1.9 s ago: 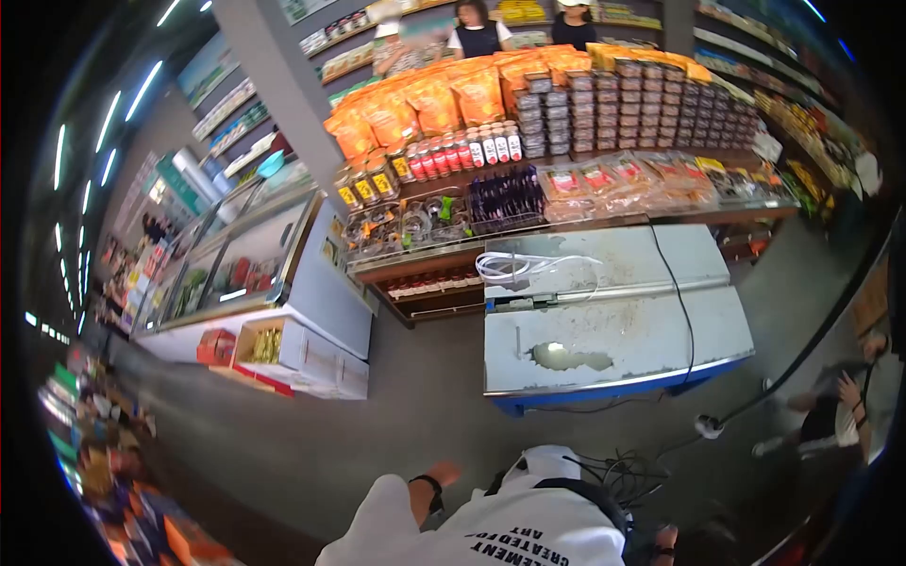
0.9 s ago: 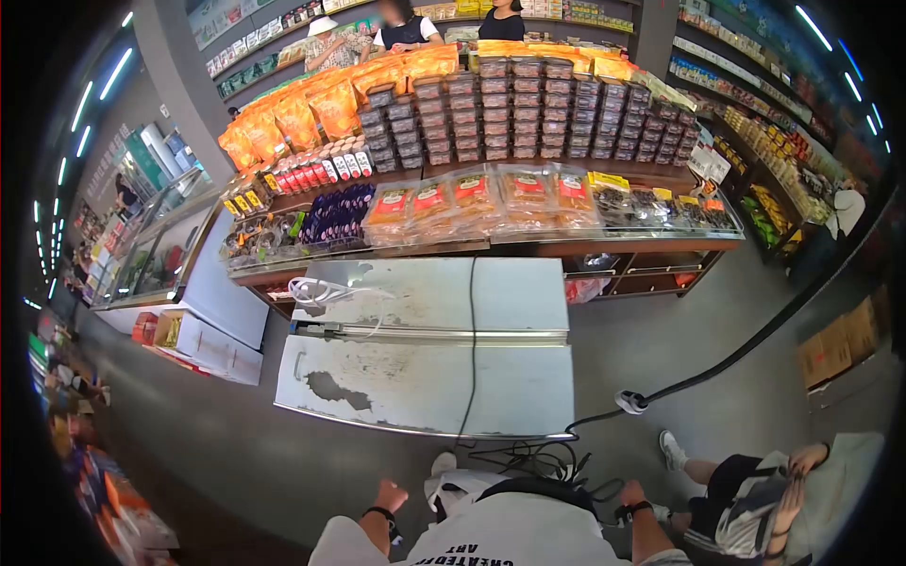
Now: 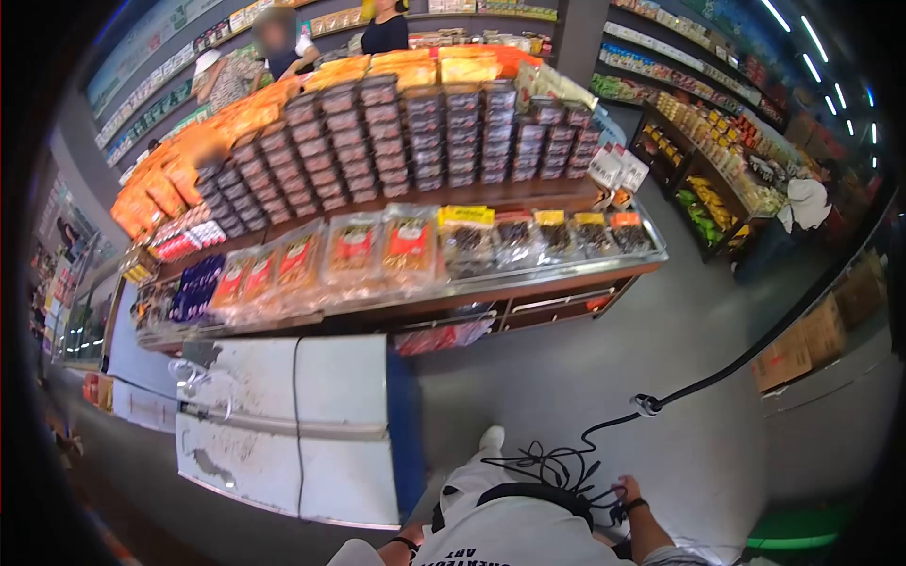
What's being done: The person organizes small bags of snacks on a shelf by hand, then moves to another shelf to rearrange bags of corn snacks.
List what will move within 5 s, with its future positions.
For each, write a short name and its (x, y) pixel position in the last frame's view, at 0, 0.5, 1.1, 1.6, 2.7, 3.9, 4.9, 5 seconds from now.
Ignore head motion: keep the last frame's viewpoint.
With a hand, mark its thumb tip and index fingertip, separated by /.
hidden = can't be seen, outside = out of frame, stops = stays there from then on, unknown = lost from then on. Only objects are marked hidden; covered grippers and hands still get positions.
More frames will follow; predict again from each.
left hand: (432, 525)/(427, 528) (496, 299)/(519, 309) (664, 201)/(672, 212) (660, 250)/(645, 245) (650, 253)/(644, 256) (641, 149)/(639, 154) (600, 84)/(598, 87) (594, 95)/(592, 99)
right hand: (609, 487)/(617, 480) (625, 481)/(625, 483) (705, 385)/(705, 385) (734, 387)/(736, 387) (726, 244)/(726, 243) (708, 148)/(710, 144) (664, 126)/(668, 132) (658, 120)/(661, 124)

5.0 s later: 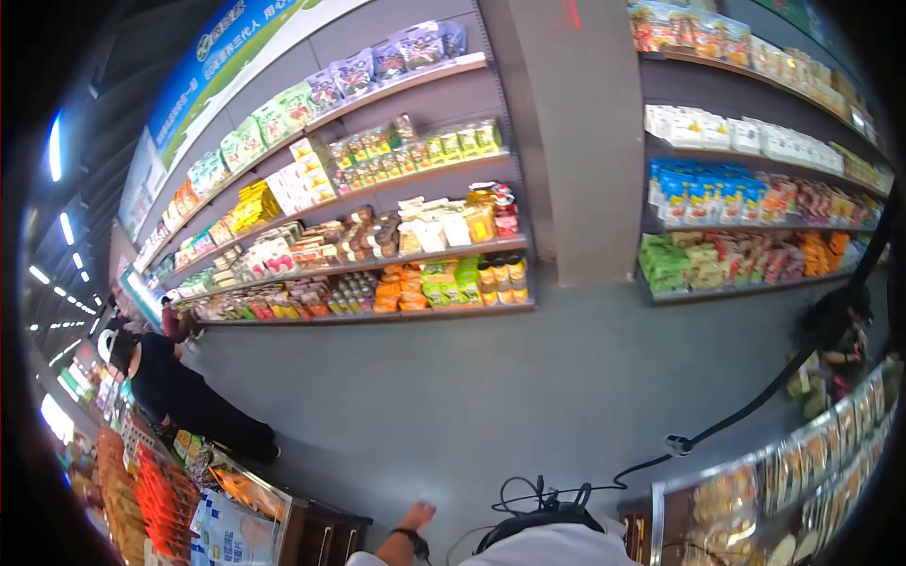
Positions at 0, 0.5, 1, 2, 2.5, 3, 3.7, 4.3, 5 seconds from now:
left hand: (430, 508)/(429, 511) (453, 459)/(455, 459) (463, 284)/(457, 283) (480, 216)/(482, 209) (482, 221)/(487, 214) (485, 217)/(488, 209) (481, 203)/(482, 204) (473, 200)/(474, 201) (456, 222)/(456, 217)
right hand: (656, 545)/(668, 543) (650, 431)/(655, 427) (624, 389)/(627, 387) (576, 335)/(581, 338) (538, 308)/(541, 311) (539, 362)/(544, 364) (531, 310)/(535, 314) (529, 306)/(527, 309) (539, 303)/(543, 304)

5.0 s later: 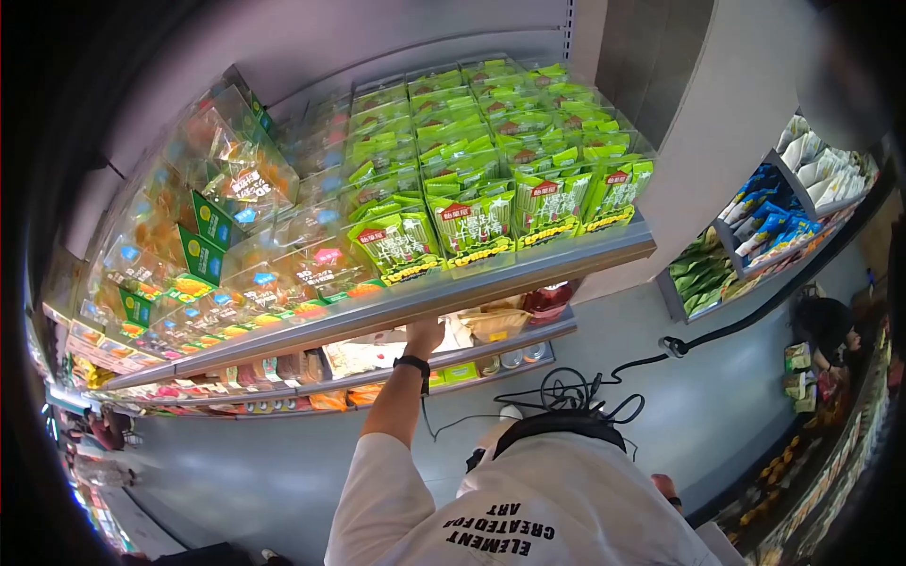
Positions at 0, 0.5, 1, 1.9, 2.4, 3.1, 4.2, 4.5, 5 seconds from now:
left hand: (445, 325)/(439, 306) (453, 329)/(440, 306) (446, 332)/(434, 308) (448, 527)/(439, 529) (433, 537)/(423, 537) (325, 448)/(313, 435) (380, 354)/(375, 339) (373, 344)/(374, 339) (363, 342)/(365, 341)
right hand: (644, 484)/(650, 486) (632, 494)/(638, 495) (640, 482)/(646, 482) (644, 416)/(642, 418) (627, 459)/(629, 462) (514, 373)/(517, 364) (431, 328)/(428, 317) (436, 338)/(434, 329) (446, 345)/(444, 338)

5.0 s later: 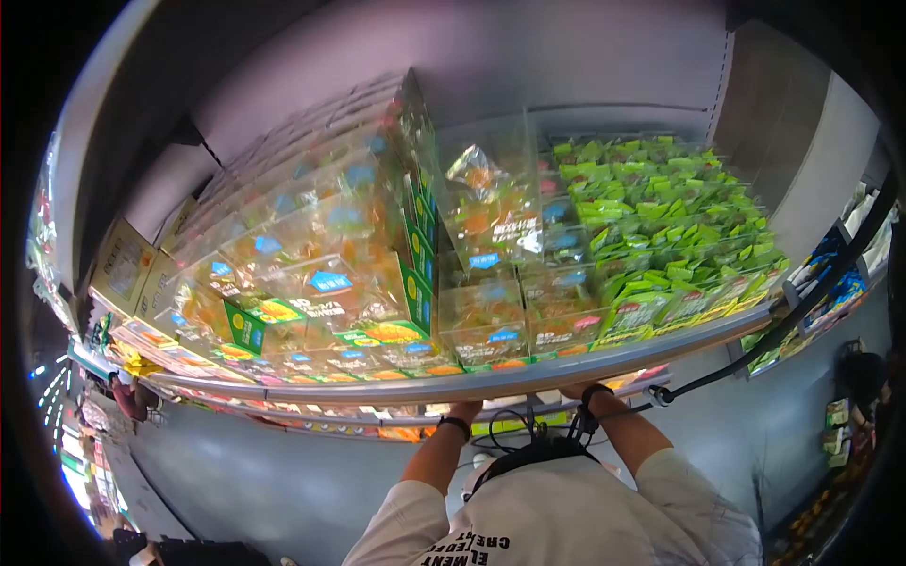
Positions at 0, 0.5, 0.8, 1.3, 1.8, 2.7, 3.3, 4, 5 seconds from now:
left hand: (485, 386)/(483, 385) (491, 398)/(493, 378) (482, 424)/(477, 408) unknown
right hand: (568, 395)/(564, 388) (552, 372)/(551, 367) (559, 375)/(553, 371) unknown

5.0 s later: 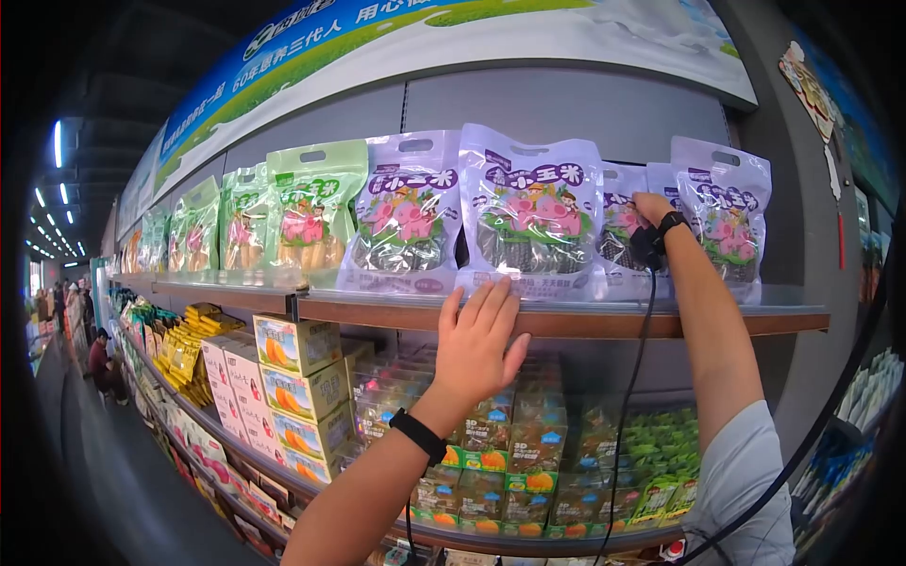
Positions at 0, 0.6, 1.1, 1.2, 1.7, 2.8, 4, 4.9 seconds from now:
purple corn snack bag: (624, 229) (621, 228) (621, 228) (620, 227) (621, 225) (638, 229) (649, 218) (649, 219)
left hand: (520, 338)/(515, 298) (521, 339)/(515, 298) (521, 338)/(515, 297) (521, 338)/(515, 297) (521, 338)/(515, 297) (571, 279)/(567, 234) (613, 268)/(596, 242) (612, 265)/(591, 245)
right hand: (633, 200)/(635, 216) (630, 190)/(632, 196) (630, 186)/(625, 201) (627, 186)/(626, 201) (633, 187)/(626, 203) (645, 193)/(642, 209) (679, 173)/(663, 179) (684, 169)/(671, 177)

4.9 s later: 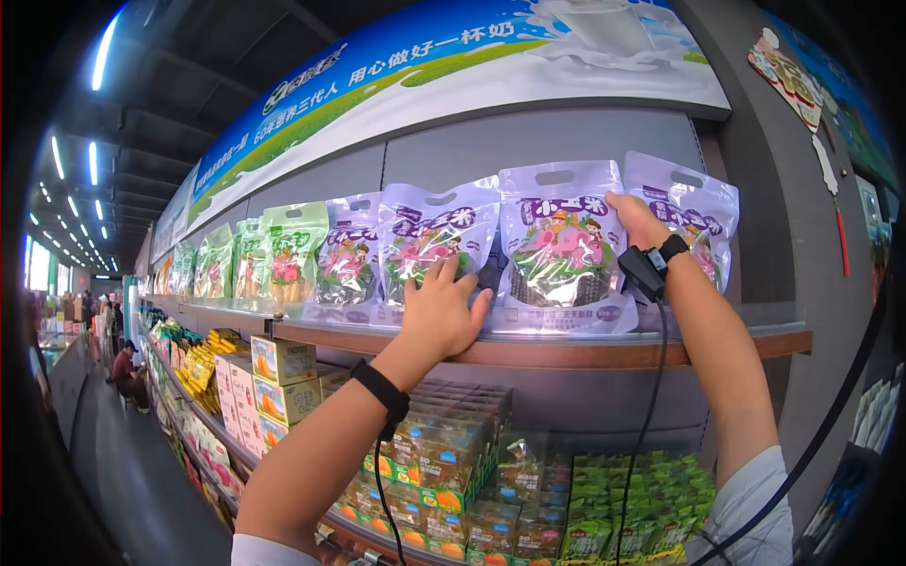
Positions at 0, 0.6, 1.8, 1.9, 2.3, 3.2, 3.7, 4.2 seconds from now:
purple corn snack bag: (685, 229) (685, 229) (685, 229) (685, 229) (685, 229) (685, 229) (685, 229) (669, 244)
left hand: (484, 297)/(471, 280) (487, 294)/(472, 282) (495, 295)/(477, 289) (494, 295)/(477, 289) (493, 296)/(476, 291) (492, 295)/(477, 286) (493, 296)/(481, 280) (478, 408)/(476, 365)
right hand: (604, 193)/(595, 205) (600, 189)/(585, 198) (585, 199)/(606, 165) (586, 198)/(610, 164) (588, 203)/(600, 178) (603, 175)/(588, 187) (743, 179)/(742, 192) (705, 210)/(698, 223)

